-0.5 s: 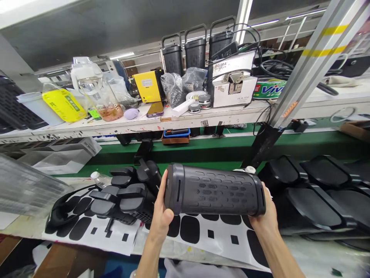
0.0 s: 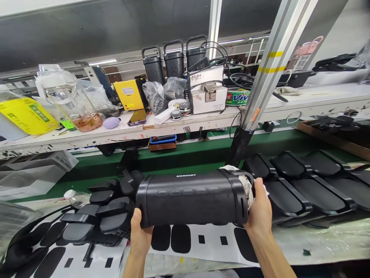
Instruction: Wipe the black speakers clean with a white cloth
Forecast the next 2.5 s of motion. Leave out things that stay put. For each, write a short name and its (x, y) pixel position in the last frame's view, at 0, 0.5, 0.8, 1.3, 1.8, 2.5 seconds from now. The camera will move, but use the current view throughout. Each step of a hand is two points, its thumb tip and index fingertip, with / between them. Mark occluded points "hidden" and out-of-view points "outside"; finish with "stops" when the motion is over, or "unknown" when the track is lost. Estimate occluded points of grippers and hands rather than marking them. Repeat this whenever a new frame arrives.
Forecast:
black speaker with handle: (194, 199) (207, 223) (211, 202) (191, 196) (198, 195) (214, 201)
white cloth: (245, 185) (259, 188) (229, 177) (212, 191) (259, 181) (232, 155)
left hand: (131, 207)/(145, 196) (164, 241)/(160, 193) (212, 234)/(182, 181) (200, 209)/(171, 177) (200, 213)/(172, 185) (209, 228)/(189, 178)
right hand: (254, 176)/(245, 182) (273, 174)/(271, 184) (238, 156)/(233, 169) (199, 209)/(195, 194) (267, 176)/(259, 177) (238, 148)/(226, 155)

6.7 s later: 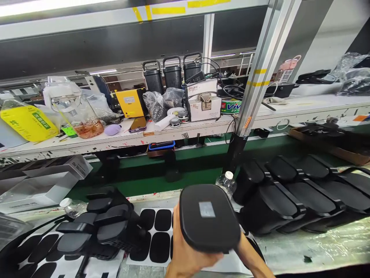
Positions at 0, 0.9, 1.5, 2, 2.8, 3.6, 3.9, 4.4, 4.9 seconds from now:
black speaker with handle: hidden (191, 211) (187, 209) (205, 199) (206, 206) (183, 222) (185, 223) (182, 228) (184, 227)
white cloth: hidden (230, 228) (230, 228) (230, 228) (230, 228) (224, 196) (168, 221) (192, 215) (218, 212)

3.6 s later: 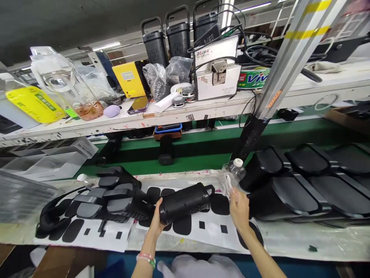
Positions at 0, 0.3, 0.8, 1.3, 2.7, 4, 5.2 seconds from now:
black speaker with handle: (185, 202) (187, 203) (185, 207) (186, 207) (193, 209) (194, 202) (194, 205)
white cloth: (230, 184) (171, 201) (195, 198) (221, 198) (184, 204) (172, 200) (190, 196)
left hand: (163, 199)/(168, 203) (159, 204)/(165, 204) (161, 204)/(166, 203) (163, 203)/(167, 203) (171, 234)/(164, 200) (176, 213)/(173, 202) (166, 200)/(167, 198)
right hand: (229, 192)/(224, 187) (161, 215)/(161, 203) (190, 210)/(184, 201) (226, 197)/(224, 196) (182, 218)/(175, 204) (170, 215)/(164, 203) (190, 194)/(191, 192)

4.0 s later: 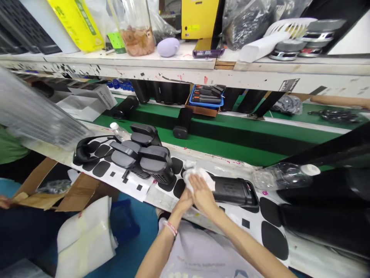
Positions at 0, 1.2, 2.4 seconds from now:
white cloth: (198, 178) (218, 182) (217, 182)
left hand: (200, 192)/(197, 180) (192, 177)/(192, 175) (191, 175)/(191, 175)
right hand: (194, 191)/(189, 178) (219, 180)/(218, 178) (220, 179)/(219, 178)

